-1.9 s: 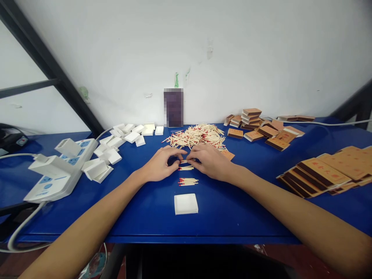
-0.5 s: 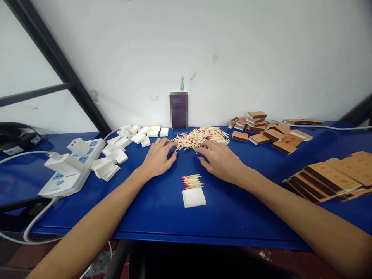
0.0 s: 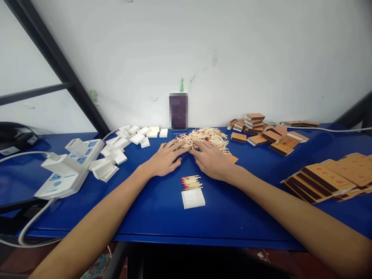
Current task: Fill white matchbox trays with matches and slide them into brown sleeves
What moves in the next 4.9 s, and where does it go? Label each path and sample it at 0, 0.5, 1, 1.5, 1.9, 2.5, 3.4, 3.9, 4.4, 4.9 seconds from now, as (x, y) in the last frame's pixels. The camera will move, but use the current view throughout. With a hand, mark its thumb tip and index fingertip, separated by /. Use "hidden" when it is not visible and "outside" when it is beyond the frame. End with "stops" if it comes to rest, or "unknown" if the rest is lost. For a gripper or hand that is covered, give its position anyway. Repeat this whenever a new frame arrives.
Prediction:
red-tipped wooden match: hidden hidden hidden hidden (190, 160) (189, 167) (192, 170) stops
left hand: (181, 159)/(190, 149) (182, 162)/(188, 162) (176, 161)/(182, 155) (181, 160)/(184, 158) (184, 166)/(191, 167) (179, 158)/(183, 156) (182, 157)/(183, 157) (180, 155)/(180, 156) (180, 154)/(179, 156) (185, 160)/(184, 162)
right hand: (196, 157)/(189, 151) (199, 160)/(192, 161) (194, 163)/(187, 160) (189, 162)/(184, 163) (194, 158)/(192, 163) (197, 167)/(192, 170) (194, 157)/(194, 161) (199, 163)/(202, 167) (199, 163)/(200, 166) (200, 166)/(201, 169)

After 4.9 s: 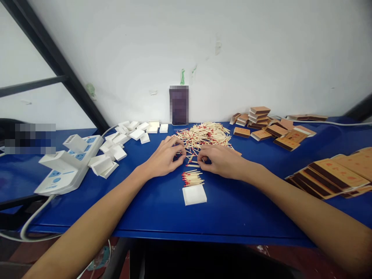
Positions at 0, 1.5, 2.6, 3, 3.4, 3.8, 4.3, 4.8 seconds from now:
red-tipped wooden match: (191, 159) (194, 162) (197, 151) (191, 154) (192, 163) (191, 164) stops
left hand: (185, 156)/(185, 158) (182, 157)/(192, 158) (189, 154)/(187, 147) (194, 156)/(191, 159) (181, 149)/(189, 150) (181, 156)/(190, 158) (183, 158)/(189, 160) (187, 158)/(189, 159)
right hand: (201, 162)/(202, 165) (203, 164)/(207, 169) (201, 157)/(202, 153) (192, 153)/(191, 153) (196, 161)/(194, 164) (195, 164)/(193, 165) (195, 164)/(194, 167) (200, 156)/(205, 160)

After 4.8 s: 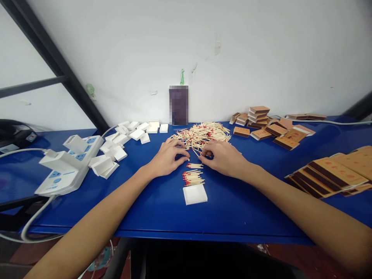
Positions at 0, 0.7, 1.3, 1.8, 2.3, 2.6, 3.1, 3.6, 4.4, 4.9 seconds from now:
few red-tipped matches: (196, 154) (193, 157) (192, 158) (192, 158) (192, 158) (191, 159) (190, 168) stops
left hand: (188, 158)/(190, 159) (190, 156)/(191, 155) (179, 155)/(184, 158) (183, 159)/(184, 158) (185, 159)/(185, 159) (189, 160)/(187, 161) (176, 148)/(180, 149) (170, 154)/(177, 151) (182, 157)/(182, 158) (181, 150)/(179, 154)
right hand: (200, 156)/(206, 160) (199, 154)/(198, 156) (203, 154)/(201, 156) (204, 156)/(200, 159) (200, 153)/(196, 157) (195, 158)/(196, 162) (193, 166)/(192, 169) (194, 157)/(183, 159) (201, 159)/(198, 163) (201, 156)/(195, 159)

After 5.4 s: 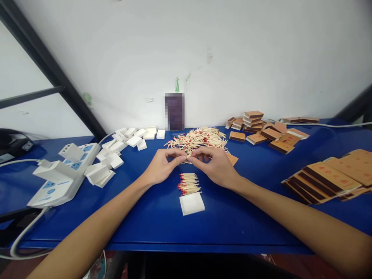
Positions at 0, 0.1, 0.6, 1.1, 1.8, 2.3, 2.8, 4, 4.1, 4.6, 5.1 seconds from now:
red-tipped wooden match: (185, 157) (186, 158) (182, 158) (182, 158) (179, 163) (173, 163) (191, 165) (189, 172) (189, 172) (187, 172) hidden
left hand: (187, 157)/(188, 159) (187, 159)/(189, 160) (183, 155)/(179, 156) (189, 159)/(178, 154) (171, 163)/(171, 163) (169, 163)/(166, 165) (187, 167)/(185, 169) (187, 166)/(184, 170) (187, 166)/(182, 172) (178, 159)/(183, 159) (186, 158)/(186, 159)
right hand: (189, 158)/(189, 161) (189, 157)/(189, 159) (195, 153)/(196, 154) (189, 159)/(186, 161) (195, 164)/(190, 168) (195, 160)/(192, 164) (201, 152)/(211, 160) (197, 156)/(198, 158) (197, 155)/(198, 158) (199, 158)/(199, 160) (195, 157)/(197, 161)

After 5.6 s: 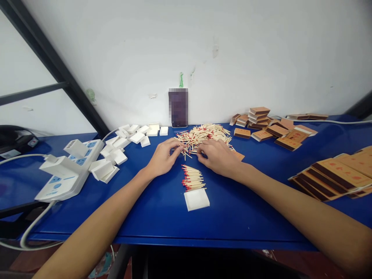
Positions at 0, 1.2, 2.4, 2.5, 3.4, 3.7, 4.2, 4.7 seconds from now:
red-tipped wooden match: (187, 154) (191, 162) (192, 163) (192, 163) (192, 163) (191, 163) (191, 163) hidden
left hand: (183, 147)/(186, 149) (183, 162)/(188, 164) (181, 164)/(188, 165) (181, 165)/(189, 165) (182, 165)/(186, 167) (181, 164)/(183, 167) (181, 164)/(185, 168) (183, 164)/(185, 171)
right hand: (200, 154)/(200, 156) (202, 153)/(199, 155) (203, 161)/(203, 165) (203, 161)/(200, 165) (198, 161)/(199, 163) (200, 159)/(199, 161) (196, 162)/(196, 165) (200, 162)/(200, 164)

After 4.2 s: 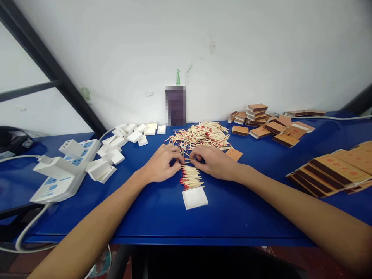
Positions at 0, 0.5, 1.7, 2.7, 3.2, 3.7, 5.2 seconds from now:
left hand: (179, 163)/(183, 166) (181, 163)/(183, 170) (181, 161)/(189, 159) (181, 156)/(184, 154) (181, 157)/(183, 157) (180, 157)/(184, 157) (182, 158)/(186, 158)
right hand: (194, 161)/(194, 164) (198, 160)/(198, 162) (201, 157)/(202, 160) (198, 158)/(197, 162) (197, 157)/(197, 160) (195, 158)/(195, 161) (193, 159)/(189, 157)

